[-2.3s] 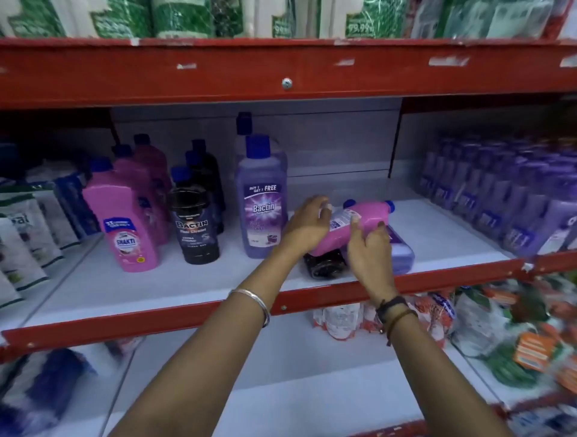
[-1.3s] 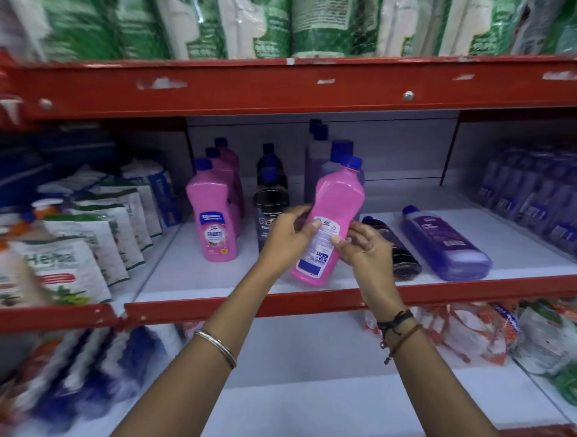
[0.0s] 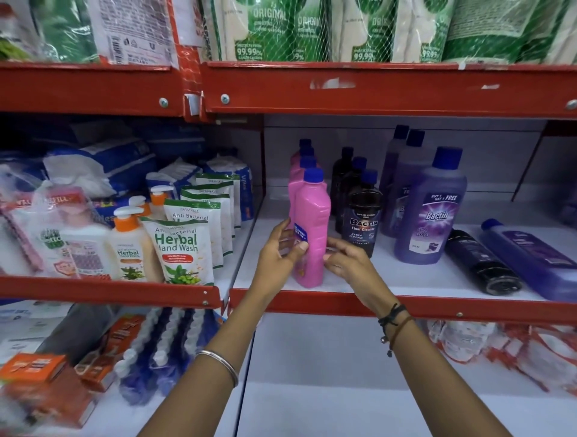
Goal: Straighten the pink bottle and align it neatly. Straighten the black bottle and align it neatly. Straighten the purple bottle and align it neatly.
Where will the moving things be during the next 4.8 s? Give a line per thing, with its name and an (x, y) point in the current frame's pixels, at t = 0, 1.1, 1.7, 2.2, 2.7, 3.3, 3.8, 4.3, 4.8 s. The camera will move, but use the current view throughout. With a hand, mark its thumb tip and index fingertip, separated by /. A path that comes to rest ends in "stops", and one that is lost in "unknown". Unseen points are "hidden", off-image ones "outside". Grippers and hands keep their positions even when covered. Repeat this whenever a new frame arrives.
black Bactin cleaner bottle: (480, 261) (480, 261) (487, 262) (487, 234) (376, 240) (375, 242) (371, 240) stops
left hand: (307, 243)/(293, 217) (449, 246)/(443, 232) (491, 263)/(470, 257) (474, 256)/(461, 224) (372, 263)/(361, 233) (372, 262)/(348, 233) (361, 263)/(355, 237) (448, 244)/(445, 223) (541, 261)/(523, 254)
right hand: (320, 255)/(315, 239) (470, 247)/(462, 237) (497, 262)/(495, 267) (489, 255)/(495, 234) (381, 259)/(389, 235) (391, 263)/(384, 246) (388, 257)/(383, 245) (449, 247)/(448, 234) (567, 253)/(576, 252)

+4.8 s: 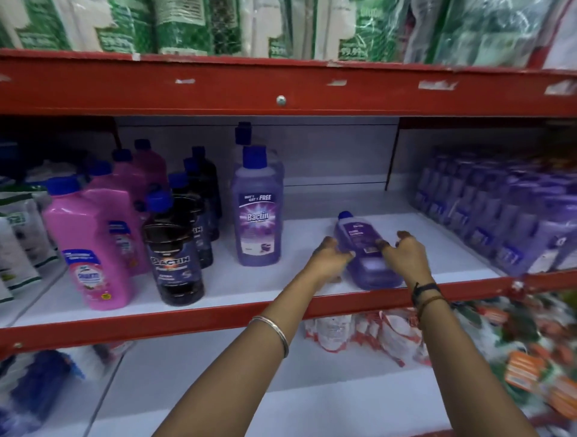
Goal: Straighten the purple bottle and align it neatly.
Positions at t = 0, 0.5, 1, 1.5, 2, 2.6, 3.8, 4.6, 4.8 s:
black Bactin cleaner bottle: (172, 250) (172, 250) (172, 250) (172, 250) (172, 250) (172, 250) (172, 250) (167, 262) (165, 261)
purple Bactin cleaner bottle: (365, 252) (363, 231) (305, 225) (262, 232) (268, 233) (256, 231) (261, 238) stops
left hand: (354, 253)/(345, 247) (359, 256)/(334, 230) (302, 250)/(278, 216) (254, 262)/(235, 228) (270, 268)/(244, 240) (223, 254)/(233, 242) (102, 274)/(121, 228) (92, 297)/(122, 243) (68, 297)/(110, 247)
right hand: (381, 242)/(395, 239) (375, 234)/(374, 236) (315, 247)/(324, 222) (274, 254)/(293, 236) (275, 246)/(279, 238) (280, 242)/(279, 240) (206, 279)/(201, 250) (189, 266)/(189, 242) (188, 270)/(206, 244)

